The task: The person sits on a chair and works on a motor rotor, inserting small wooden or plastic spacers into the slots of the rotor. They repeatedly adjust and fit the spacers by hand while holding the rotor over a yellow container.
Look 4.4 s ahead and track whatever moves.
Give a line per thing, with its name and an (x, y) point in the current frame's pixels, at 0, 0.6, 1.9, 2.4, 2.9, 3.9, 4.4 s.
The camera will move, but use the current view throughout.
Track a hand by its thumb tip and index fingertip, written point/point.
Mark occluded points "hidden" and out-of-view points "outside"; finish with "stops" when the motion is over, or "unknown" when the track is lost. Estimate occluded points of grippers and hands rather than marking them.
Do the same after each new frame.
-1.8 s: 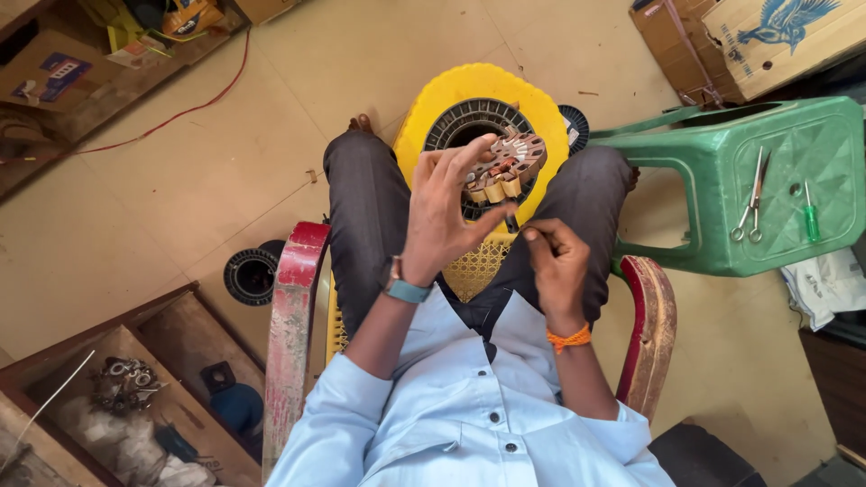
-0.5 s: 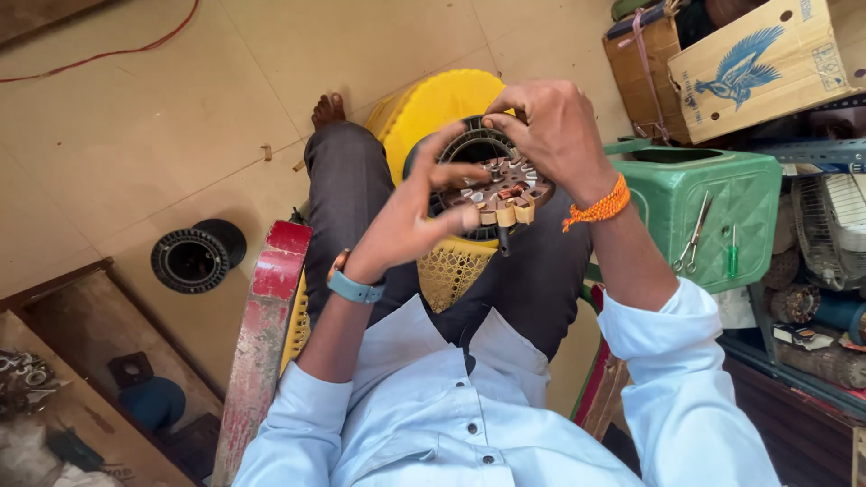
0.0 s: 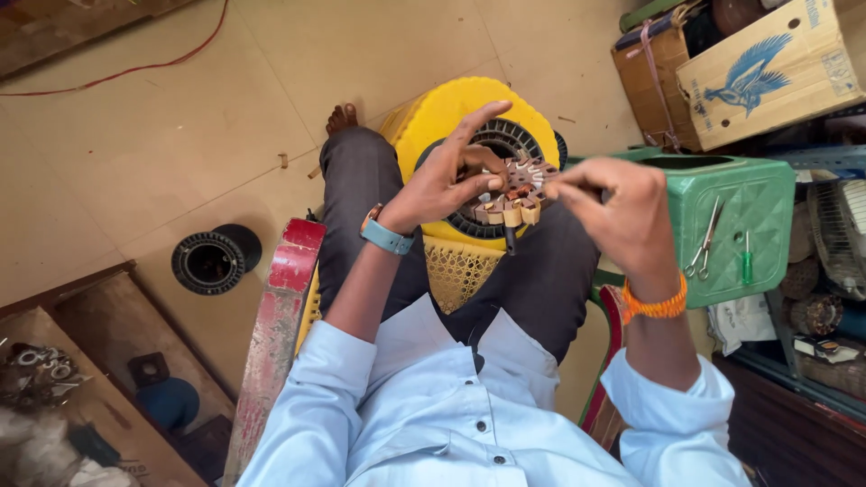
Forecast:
round slotted metal motor rotor with shaft: (513, 191) (510, 187) (502, 185) (495, 182) (490, 182) (496, 184) (500, 185)
small tan folded spacer: (530, 214) (529, 213) (515, 208) (506, 210) (500, 206) (498, 206) (507, 207)
left hand: (498, 183)/(498, 101) (499, 183)/(504, 115) (484, 221)/(487, 184) (482, 227)/(469, 198) (473, 217)/(467, 196) (463, 210)/(482, 181) (471, 206)/(488, 183)
right hand: (552, 185)/(556, 177) (561, 207)/(558, 203) (483, 251)/(483, 246) (486, 256)/(482, 251) (486, 256)/(484, 251) (539, 267)/(538, 258) (533, 200)/(538, 192)

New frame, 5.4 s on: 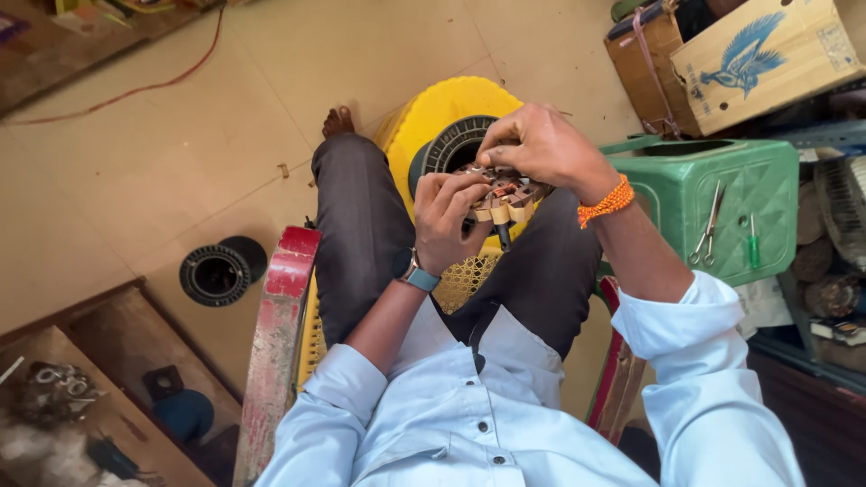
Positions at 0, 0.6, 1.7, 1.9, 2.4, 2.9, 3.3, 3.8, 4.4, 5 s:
round slotted metal motor rotor with shaft: (498, 191) (499, 176) (502, 175) (501, 178) (492, 171) (492, 171) (490, 180) (490, 177) (500, 174) (499, 177)
small tan folded spacer: (520, 211) (523, 192) (516, 192) (513, 195) (502, 186) (500, 188) (504, 197) (510, 194) (517, 188) (511, 193)
thin copper wire: hidden hidden hidden hidden hidden (499, 142) (478, 141) hidden hidden hidden
left hand: (486, 211)/(485, 186) (489, 158)/(456, 103) (487, 176)/(496, 152) (493, 222)/(489, 154) (474, 193)/(479, 166) (464, 194)/(474, 170) (461, 210)/(464, 161) (477, 160)/(458, 79) (484, 167)/(494, 154) (485, 210)/(487, 154)
right hand: (487, 152)/(485, 148) (477, 117)/(477, 111) (510, 247)/(503, 252) (520, 245)/(514, 248) (557, 219)/(547, 212) (494, 114)/(486, 106) (468, 102)/(465, 94) (516, 138)/(514, 136) (489, 239)/(483, 236) (478, 245)/(476, 242)

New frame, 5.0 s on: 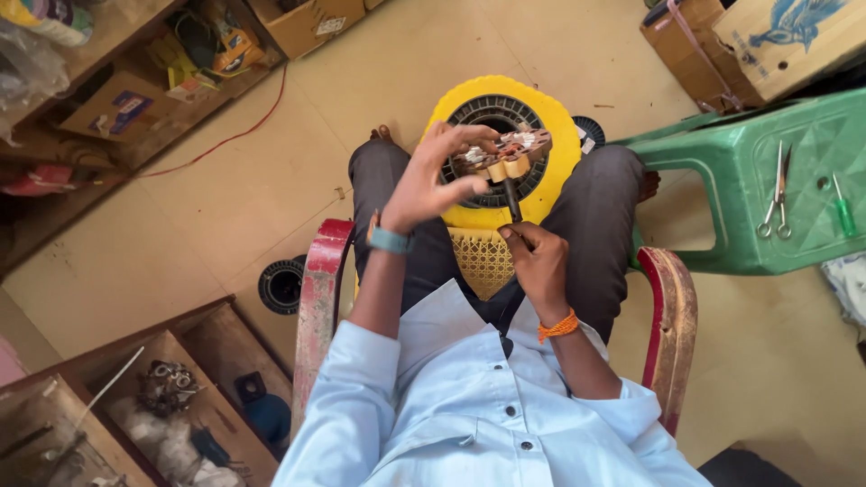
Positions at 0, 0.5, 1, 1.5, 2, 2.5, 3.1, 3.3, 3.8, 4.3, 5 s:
small tan folded spacer: (517, 166) (516, 167) (503, 170) (498, 168) (500, 170) (521, 168) (534, 175) (528, 176) (525, 165) (515, 166) (524, 173)
left hand: (493, 185)/(491, 134) (492, 182)/(493, 149) (481, 178)/(482, 152) (489, 164)/(481, 148) (489, 164)/(480, 146) (476, 183)/(470, 146) (494, 144)/(467, 74) (492, 156)/(477, 85) (490, 154)/(497, 136) (500, 193)/(491, 150) (504, 189)/(500, 151)
right hand: (507, 231)/(505, 230) (576, 218)/(576, 212) (569, 238)/(564, 233) (525, 142)/(517, 138) (484, 85)/(486, 86) (467, 64)/(468, 60) (505, 52)/(508, 54) (533, 149)/(533, 153) (506, 232)/(501, 234) (517, 236)/(511, 238) (524, 235)/(514, 247)

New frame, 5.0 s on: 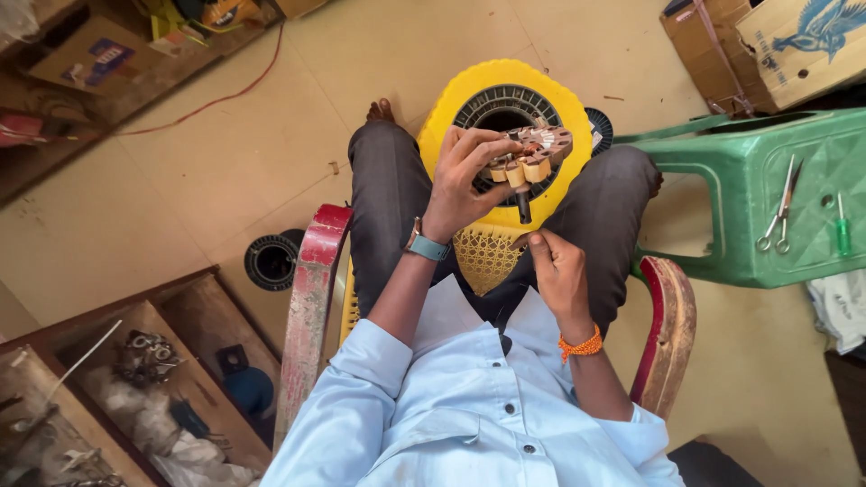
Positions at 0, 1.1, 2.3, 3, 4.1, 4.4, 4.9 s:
round slotted metal motor rotor with shaft: (522, 153) (523, 155) (532, 162) (541, 182) stops
small tan folded spacer: (537, 170) (542, 180) (550, 193) (572, 221) (567, 217) (566, 222) (557, 223)
left hand: (514, 185)/(515, 145) (499, 193)/(506, 148) (525, 206)/(516, 153) (471, 202)/(475, 126) (526, 168)/(532, 136) (528, 187)/(538, 163) (532, 173)/(531, 164)
right hand: (529, 232)/(516, 243) (514, 250)/(511, 240) (535, 217)/(527, 229) (552, 229)/(540, 242) (553, 233)/(545, 230) (559, 244)/(532, 255) (566, 244)/(540, 250)

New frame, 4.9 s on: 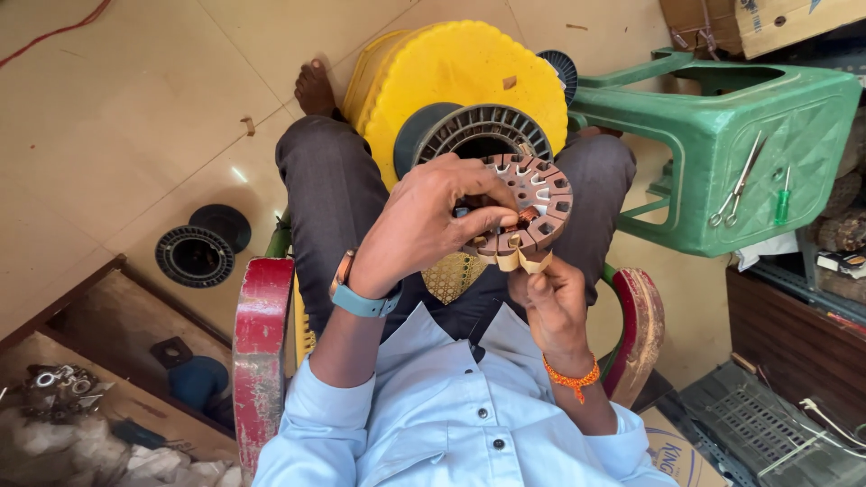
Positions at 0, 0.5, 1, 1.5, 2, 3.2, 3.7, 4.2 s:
small tan folded spacer: (536, 262) (535, 261) (550, 265) (561, 269) (562, 272) (558, 269) (557, 266) (538, 246)
left hand: (513, 220)/(510, 205) (517, 218)/(503, 187) (476, 276)/(478, 220) (503, 250)/(504, 229) (508, 247)/(512, 228) (492, 239)/(506, 219) (491, 238)/(507, 216) (485, 227)/(497, 212)
right hand: (543, 276)/(511, 269) (519, 248)/(516, 239) (523, 237)/(535, 214) (540, 242)/(545, 222) (540, 246)/(542, 227) (532, 241)/(533, 224) (530, 238)/(531, 223) (519, 228)/(517, 216)

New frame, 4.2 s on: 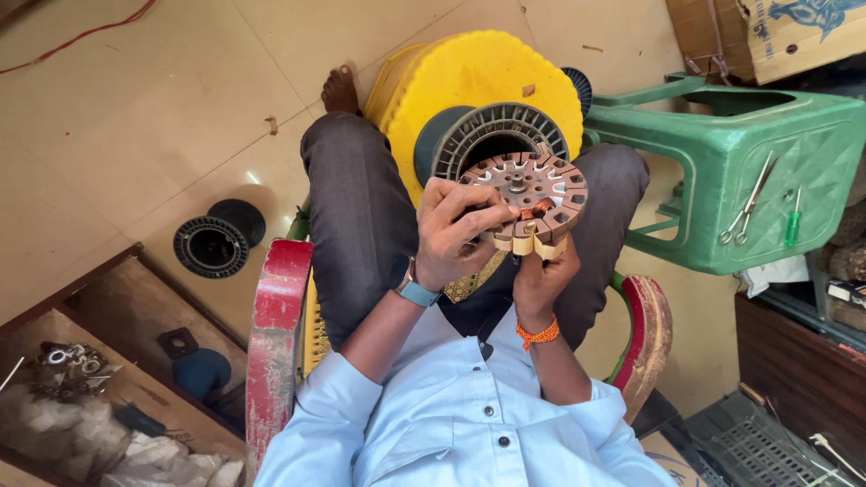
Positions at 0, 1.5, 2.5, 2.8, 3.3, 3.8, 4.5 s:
round slotted metal motor rotor with shaft: (522, 196) (489, 172) (504, 186) (504, 183) (514, 190) (513, 184) (511, 177)
small tan folded spacer: (549, 248) (452, 193) (464, 213) (471, 205) (503, 210) (512, 227) (491, 208)
left hand: (499, 225)/(512, 209) (493, 234)/(482, 186) (466, 205)/(465, 142) (473, 208)/(467, 160) (495, 202)/(490, 180) (496, 204)/(499, 182) (484, 206)/(486, 185)
right hand: (532, 231)/(530, 220) (480, 204)/(473, 204) (538, 218)/(545, 202) (510, 263)/(511, 221) (510, 210)/(513, 200) (527, 236)/(522, 233) (513, 212)/(511, 200)

